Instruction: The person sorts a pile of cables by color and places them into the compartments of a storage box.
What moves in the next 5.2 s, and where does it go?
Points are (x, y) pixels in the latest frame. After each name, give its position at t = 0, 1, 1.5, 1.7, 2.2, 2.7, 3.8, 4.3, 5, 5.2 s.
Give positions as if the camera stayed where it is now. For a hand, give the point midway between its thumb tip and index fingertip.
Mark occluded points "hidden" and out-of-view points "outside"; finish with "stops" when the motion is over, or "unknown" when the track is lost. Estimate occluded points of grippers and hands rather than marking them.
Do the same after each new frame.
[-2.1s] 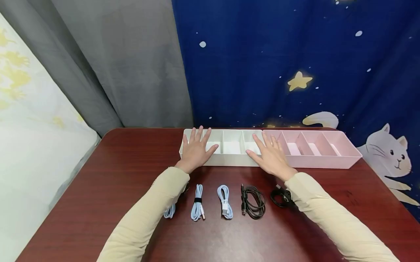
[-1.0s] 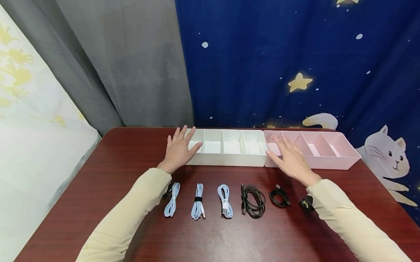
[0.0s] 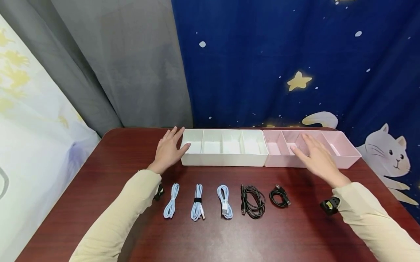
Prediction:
left hand: (182, 136) (176, 138) (174, 139) (173, 140) (173, 138) (175, 139) (179, 142) stops
right hand: (295, 139) (329, 136) (344, 137) (347, 138) (351, 142) (352, 146) (355, 148) stops

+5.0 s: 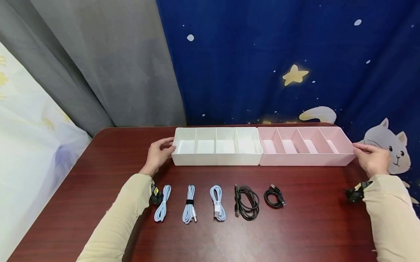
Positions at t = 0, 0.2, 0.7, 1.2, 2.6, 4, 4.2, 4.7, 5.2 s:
white divided storage box: (217, 146) (217, 146) (215, 147) (210, 149) (197, 151) (184, 154) stops
pink divided storage box: (304, 146) (304, 147) (303, 147) (299, 148) (286, 150) (273, 152) stops
left hand: (170, 142) (170, 142) (168, 143) (163, 146) (150, 148) (135, 153) stops
right hand: (351, 145) (351, 146) (351, 147) (347, 149) (335, 149) (322, 150) (321, 150) stops

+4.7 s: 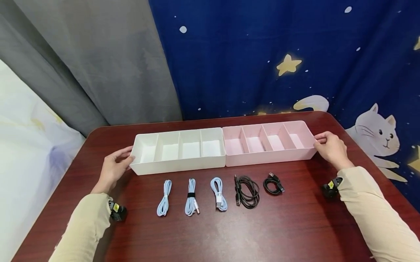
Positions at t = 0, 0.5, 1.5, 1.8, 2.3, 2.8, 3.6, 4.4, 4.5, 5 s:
right hand: (314, 140) (313, 140) (314, 145) (317, 151) (309, 158) (294, 168) (282, 178) (275, 181) stops

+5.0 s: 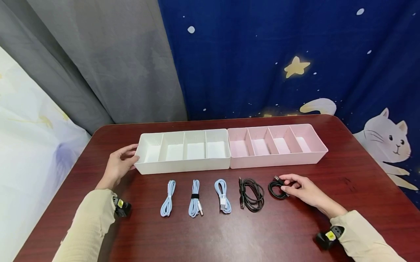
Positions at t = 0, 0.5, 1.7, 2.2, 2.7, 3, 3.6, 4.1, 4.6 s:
small coiled black cable: (278, 188) (278, 189) (279, 190) (279, 191) (281, 193) (280, 194) (279, 192) (279, 184) (276, 173)
right hand: (278, 184) (277, 185) (277, 186) (278, 187) (277, 190) (276, 189) (277, 188) (278, 183) (275, 171)

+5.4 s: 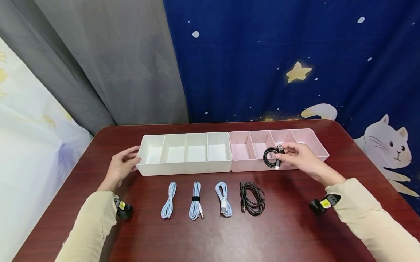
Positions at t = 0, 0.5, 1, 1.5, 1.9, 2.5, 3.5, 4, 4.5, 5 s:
small coiled black cable: (274, 157) (274, 147) (267, 144) (263, 143) (262, 141) (260, 142) (257, 141) (257, 141) (257, 143) (258, 147)
right hand: (273, 155) (274, 144) (267, 140) (262, 139) (261, 138) (257, 139) (254, 138) (253, 138) (252, 140) (252, 142)

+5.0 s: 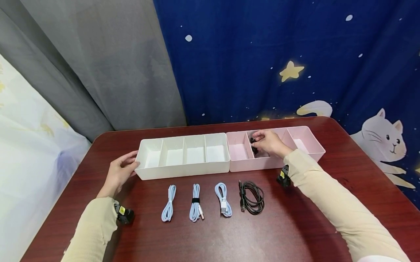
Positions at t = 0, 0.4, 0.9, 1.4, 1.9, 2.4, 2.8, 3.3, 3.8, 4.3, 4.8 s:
right hand: (249, 141) (250, 141) (250, 142) (253, 144) (255, 150) (251, 165) (251, 174) (249, 181) (248, 186) stops

